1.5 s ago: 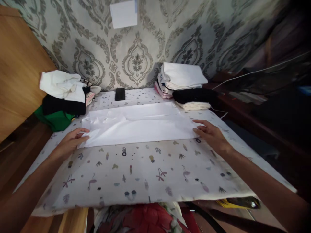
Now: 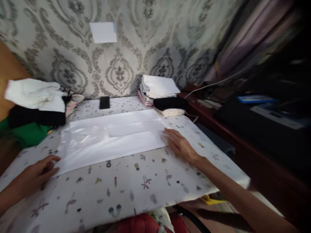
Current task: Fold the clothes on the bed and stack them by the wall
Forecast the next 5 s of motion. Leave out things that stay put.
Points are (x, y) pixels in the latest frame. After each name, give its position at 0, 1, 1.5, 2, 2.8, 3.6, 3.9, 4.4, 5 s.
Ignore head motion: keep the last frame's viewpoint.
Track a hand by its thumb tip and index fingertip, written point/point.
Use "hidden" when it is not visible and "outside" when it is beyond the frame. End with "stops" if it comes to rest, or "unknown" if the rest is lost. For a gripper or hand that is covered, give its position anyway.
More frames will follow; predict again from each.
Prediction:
plain white garment: (114, 138) (122, 135) (121, 136) (124, 136) stops
left hand: (60, 169)/(60, 163) (75, 138)/(89, 135) (74, 131)/(76, 130) (81, 128)/(86, 121) (73, 129)/(77, 127) (78, 150)/(80, 142) (55, 163)/(46, 170) (53, 165)/(51, 166) (85, 135)/(86, 126)
right hand: (170, 139)/(165, 134) (99, 132)/(97, 130) (104, 129)/(102, 129) (105, 127)/(102, 123) (106, 127)/(104, 129) (92, 144)/(88, 139) (84, 133)/(84, 132) (85, 125)/(83, 126) (90, 131)/(86, 128)

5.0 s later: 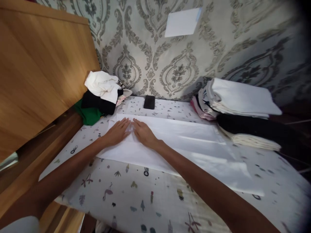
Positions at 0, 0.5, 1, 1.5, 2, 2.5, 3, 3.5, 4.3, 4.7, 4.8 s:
plain white garment: (168, 145) (166, 147) (167, 144) (168, 144) (170, 145) (158, 144) (168, 144) (172, 144) (172, 141) stops
left hand: (129, 131)/(130, 121) (131, 130)/(131, 121) (146, 129)/(148, 126) (148, 130)/(150, 129) (150, 124)/(151, 121) (152, 129)/(151, 129) (183, 160)/(185, 146) (206, 160)/(205, 154) (232, 147)/(231, 146) (234, 145)/(233, 145) (232, 145)/(230, 145)
right hand: (134, 129)/(130, 123) (160, 125)/(159, 129) (149, 134)/(151, 135) (150, 133)/(150, 132) (151, 134)/(151, 128) (179, 140)/(175, 132) (223, 163)/(216, 148) (268, 167)/(250, 154) (256, 167)/(250, 160) (252, 168)/(248, 160) (252, 169)/(247, 160)

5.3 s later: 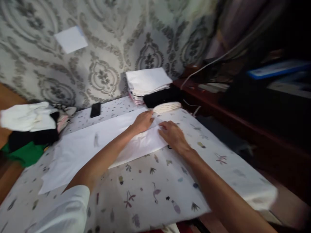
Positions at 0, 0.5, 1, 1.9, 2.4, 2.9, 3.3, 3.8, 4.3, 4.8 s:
plain white garment: (108, 140) (116, 141) (112, 144) (109, 147) (111, 146) (96, 148) (92, 150) (89, 152) (94, 151) (91, 150)
left hand: (151, 119)/(153, 117) (100, 131)/(100, 126) (69, 144)/(69, 137) (137, 112)/(142, 111) (139, 111)/(143, 110) (104, 120)/(106, 119) (96, 123)/(100, 123) (105, 129)/(108, 121) (96, 123)/(97, 122) (94, 126)/(94, 124)
right hand: (159, 130)/(157, 126) (130, 124)/(128, 121) (129, 120)/(129, 116) (162, 139)/(164, 138) (159, 135)/(161, 136) (116, 157)/(111, 158) (108, 161)/(102, 163) (86, 173)/(90, 156) (102, 169)/(99, 164) (99, 167)/(97, 171)

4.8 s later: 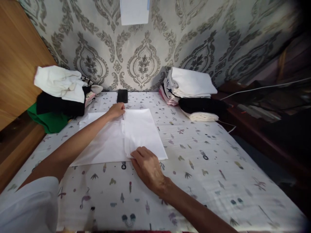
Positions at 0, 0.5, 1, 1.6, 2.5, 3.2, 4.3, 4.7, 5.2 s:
plain white garment: (121, 137) (123, 137) (123, 137) (134, 136) (116, 133) (110, 136) (114, 136) (112, 135) (110, 137)
left hand: (123, 111)/(124, 110) (136, 131)/(138, 121) (142, 113)/(146, 110) (149, 111)/(150, 109) (108, 108)/(111, 105) (102, 113)/(109, 111) (134, 111)/(132, 112) (121, 110)/(116, 114) (116, 116)/(118, 114)
right hand: (135, 157)/(133, 160) (126, 165)/(123, 157) (162, 151)/(165, 150) (172, 149)/(179, 159) (105, 153)/(105, 157) (87, 159)/(90, 157) (94, 165)/(91, 153) (100, 157)/(96, 148) (126, 151)/(130, 154)

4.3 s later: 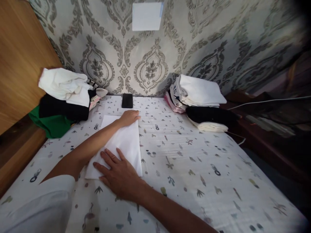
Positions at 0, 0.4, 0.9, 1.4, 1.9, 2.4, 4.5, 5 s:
plain white garment: (119, 144) (117, 143) (115, 145) (144, 143) (141, 142) (148, 146) (211, 88) (209, 90)
cream top with black stripes: (98, 90) (98, 90) (98, 90) (98, 90) (98, 90) (98, 90) (98, 90) (90, 74)
left hand: (140, 117)/(138, 118) (127, 116)/(121, 119) (122, 122)/(123, 120) (125, 128)/(124, 124) (174, 153)/(173, 153) (134, 123)/(133, 121) (123, 106)/(125, 102) unknown
right hand: (99, 178)/(95, 164) (106, 169)/(101, 159) (133, 163)/(138, 168) (177, 144)/(173, 143) (172, 151)/(178, 151) (173, 144)/(169, 146) (190, 88)/(188, 90) (185, 90)/(182, 91)

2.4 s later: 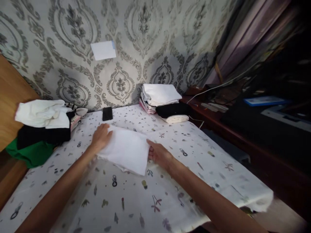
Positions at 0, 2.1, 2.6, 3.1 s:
plain white garment: (125, 148) (166, 95) (168, 95) (169, 97)
cream top with black stripes: (78, 110) (78, 110) (68, 99) (56, 86)
left hand: (112, 133)/(111, 131) (102, 120)/(103, 116) unknown
right hand: (145, 141)/(142, 143) (152, 94)/(152, 96) (149, 97)/(148, 97) (153, 95)/(151, 92)

